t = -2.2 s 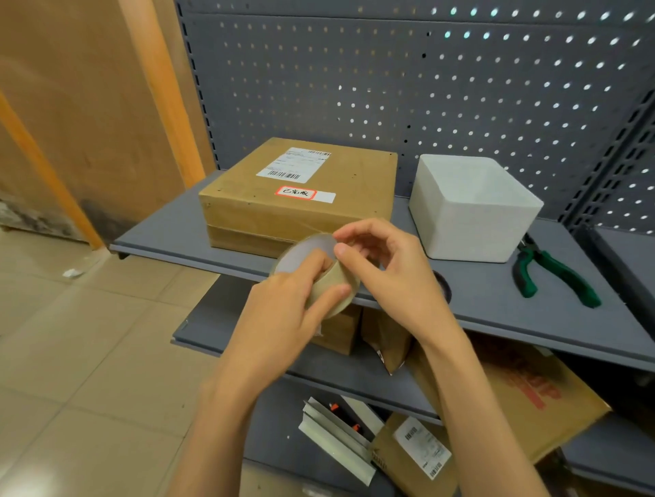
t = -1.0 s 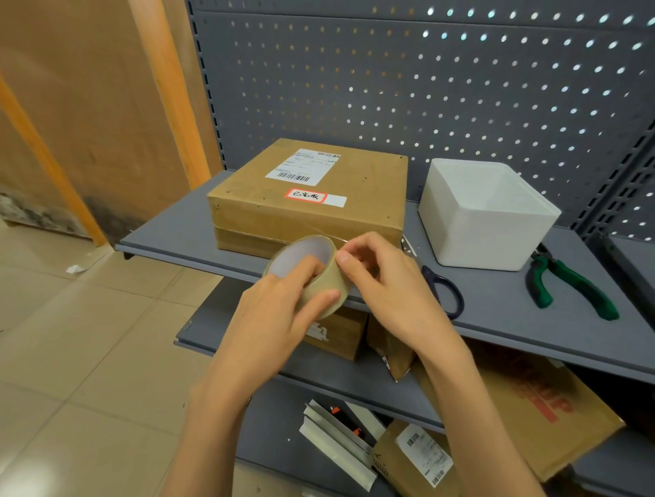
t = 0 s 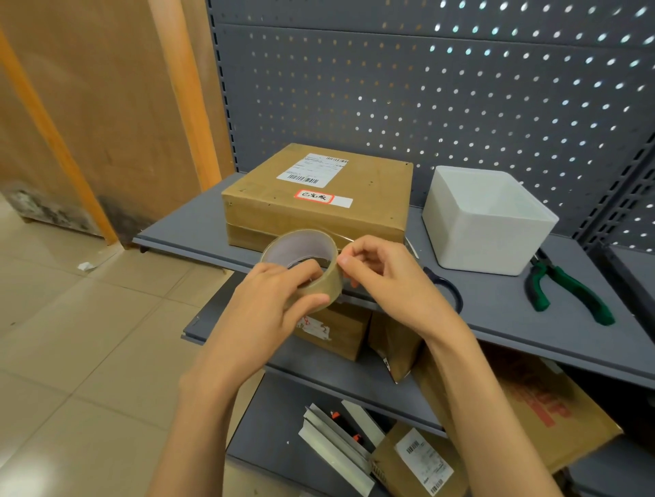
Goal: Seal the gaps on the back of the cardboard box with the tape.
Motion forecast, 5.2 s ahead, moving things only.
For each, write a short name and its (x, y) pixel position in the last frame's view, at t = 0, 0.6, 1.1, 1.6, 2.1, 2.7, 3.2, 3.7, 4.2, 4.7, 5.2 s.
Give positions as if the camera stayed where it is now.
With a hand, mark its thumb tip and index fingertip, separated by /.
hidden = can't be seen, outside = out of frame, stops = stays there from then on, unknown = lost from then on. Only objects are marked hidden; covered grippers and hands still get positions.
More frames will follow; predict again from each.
roll of clear packing tape: (303, 267) (309, 270) (320, 272) (320, 263) (310, 243) (324, 250) (326, 152) (318, 170) (315, 183) stops
left hand: (335, 296)/(320, 295) (341, 289)/(331, 287) (345, 286)/(336, 291) (345, 275)/(340, 279) (335, 248)/(325, 253) (354, 224)/(344, 231) (397, 156)/(355, 145) (392, 174)/(346, 164) (376, 188)/(364, 171) (373, 186)/(362, 175) (370, 176)/(371, 186)
right hand: (338, 256)/(331, 261) (339, 274)/(342, 278) (347, 269)/(348, 279) (348, 259)/(349, 270) (347, 233)/(354, 244) (397, 216)/(402, 241) (463, 190)/(460, 215) (435, 215)/(433, 236) (417, 238)/(418, 245) (395, 216)/(394, 197) (396, 218)/(396, 198)

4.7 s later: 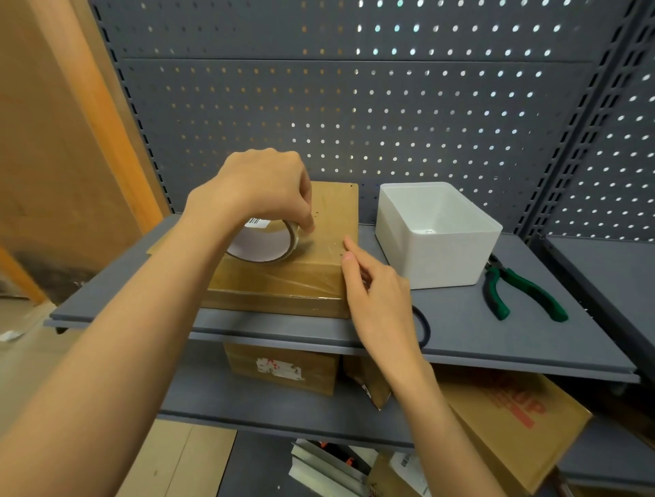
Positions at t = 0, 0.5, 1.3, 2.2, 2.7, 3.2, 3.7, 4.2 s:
scissors with dark blue handles: (421, 324) (421, 324) (421, 324) (383, 278) (355, 297) (356, 348) (355, 326) (338, 301)
left hand: (320, 222)/(306, 212) (314, 212)/(317, 222) (335, 230)/(323, 228) (336, 229)/(321, 228) (334, 223)/(322, 218) (328, 220)/(319, 216) stops
right hand: (347, 253)/(343, 230) (348, 254)/(345, 230) (353, 255)/(346, 230) (382, 276)/(393, 288) (365, 290)/(318, 322) (378, 355)/(324, 391) (366, 307)/(329, 367) (336, 281)/(312, 332)

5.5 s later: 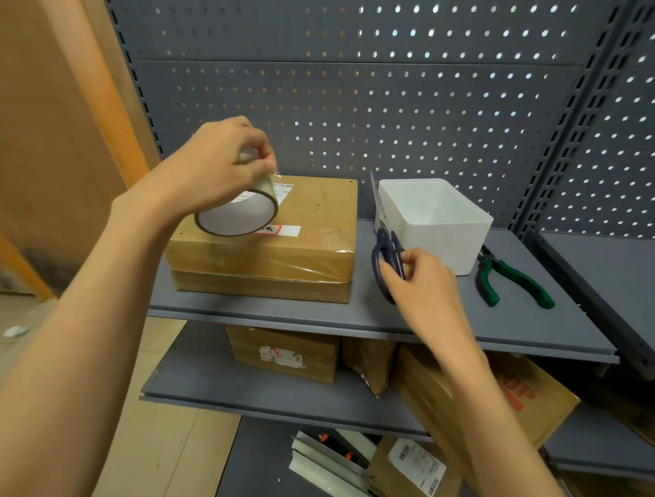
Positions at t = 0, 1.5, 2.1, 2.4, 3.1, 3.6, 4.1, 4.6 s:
roll of clear packing tape: (236, 201) (151, 186) (106, 241) (111, 251) (86, 275) (114, 269) (101, 278) (101, 278)
scissors with dark blue handles: (386, 246) (387, 304) stops
left hand: (277, 153)/(275, 164) (172, 174)/(161, 155) (127, 229)/(115, 219) (135, 234)/(125, 222) (106, 264)/(95, 253) (146, 273)/(142, 256) (310, 234)/(327, 206) (330, 254)/(333, 222)
right hand: (378, 252)/(386, 266) (372, 229)/(371, 227) (340, 215)/(342, 212) (319, 219)/(328, 221) (324, 221)/(331, 234) (324, 222)/(331, 233) (354, 231)/(343, 218) (324, 265)/(339, 244)

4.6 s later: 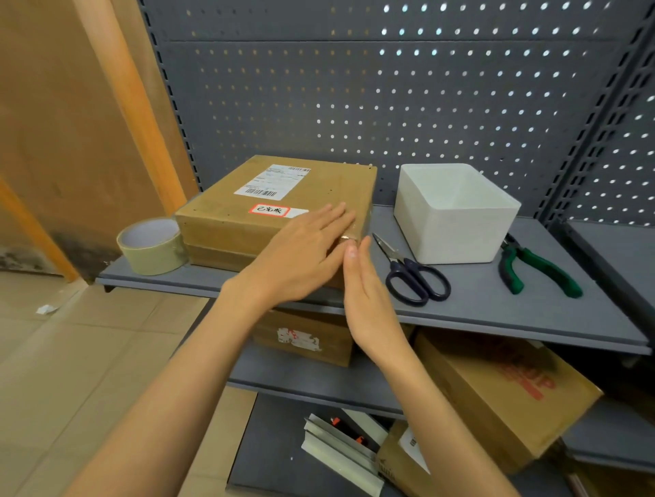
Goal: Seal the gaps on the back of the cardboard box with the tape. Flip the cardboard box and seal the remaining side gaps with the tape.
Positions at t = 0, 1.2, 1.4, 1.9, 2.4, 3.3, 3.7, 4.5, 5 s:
roll of clear packing tape: (152, 246) (152, 246) (152, 246) (152, 246) (152, 246) (152, 246) (152, 246) (152, 246) (129, 227)
flat cardboard box with shipping label and red sticker: (278, 213) (278, 213) (278, 213) (281, 214) (291, 148) (272, 125) (283, 173) (282, 222) (279, 220)
left hand: (352, 236)/(355, 204) (337, 237)/(344, 209) (339, 236)/(345, 209) (219, 204)/(179, 205) (202, 164)/(162, 164) (154, 159)/(190, 141) (173, 180)/(190, 172) (199, 208)/(211, 216) (164, 199)/(171, 185)
right hand: (347, 246)/(360, 227) (346, 234)/(344, 222) (344, 233)/(343, 220) (346, 218)/(345, 232) (365, 184)/(403, 176) (393, 154)/(371, 151) (380, 188)/(362, 185) (348, 229)/(355, 226) (356, 224)/(361, 213)

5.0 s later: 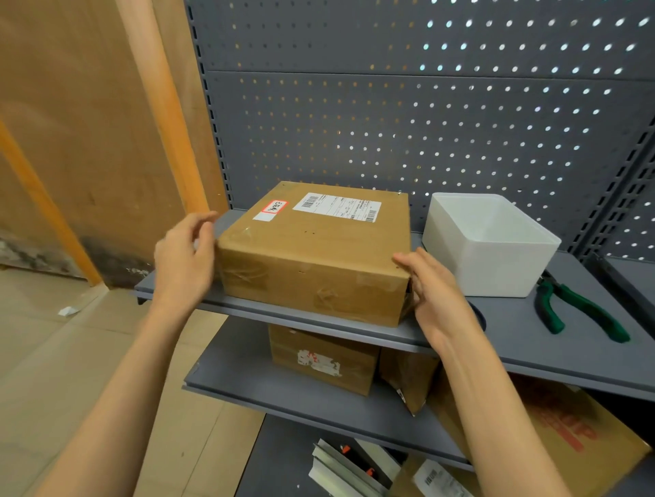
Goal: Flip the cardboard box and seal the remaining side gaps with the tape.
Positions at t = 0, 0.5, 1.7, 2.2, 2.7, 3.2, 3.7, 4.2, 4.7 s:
roll of clear packing tape: (183, 252) (167, 236) (469, 321) (466, 375) (441, 387) (483, 375) (505, 261) (447, 251) (440, 254)
flat cardboard box with shipping label and red sticker: (317, 246) (338, 252) stops
left hand: (206, 219)/(212, 205) (182, 246)/(168, 234) (433, 298)/(429, 281) (460, 315)/(450, 336) (408, 327)/(367, 354) (408, 296)/(364, 320) (435, 231)/(406, 223) (426, 240)/(399, 235) (425, 241)/(400, 235)
right hand: (391, 253)/(395, 241) (407, 244)/(409, 218) (416, 252)/(411, 256) (467, 270)/(460, 273) (446, 292)/(439, 301) (444, 281)/(435, 291) (454, 254)/(443, 263) (425, 272)/(420, 274) (433, 279)/(413, 265)

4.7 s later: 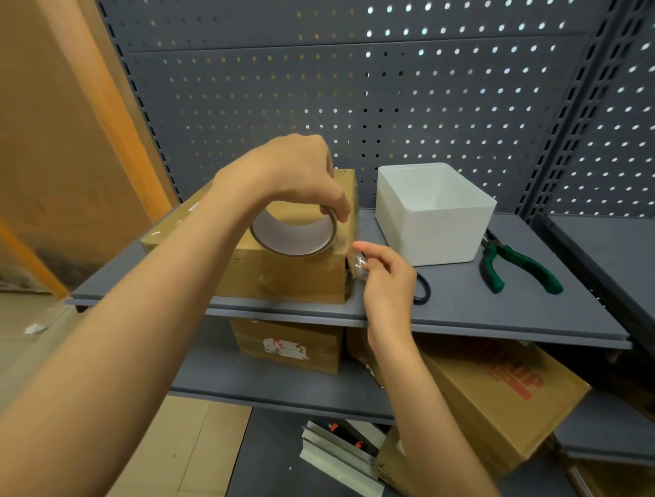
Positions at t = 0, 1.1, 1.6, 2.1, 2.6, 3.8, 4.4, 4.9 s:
roll of clear packing tape: (293, 220) (241, 213) (261, 215) stops
scissors with dark blue handles: (420, 287) (420, 287) (420, 287) (368, 263) (376, 272) (360, 284) (339, 266) (336, 265)
left hand: (356, 214)/(331, 211) (310, 219)/(281, 203) (321, 205)/(317, 202) (318, 201)/(314, 197) (317, 201)/(313, 201) (318, 201)/(311, 204) (315, 208)/(312, 209) (317, 209)/(313, 210)
right hand: (375, 253)/(353, 240) (305, 260)/(324, 221) (320, 254)/(336, 218) (373, 270)/(375, 256) (386, 276)/(401, 273) (350, 305)/(391, 292) (327, 271)/(373, 255) (326, 282)/(359, 277)

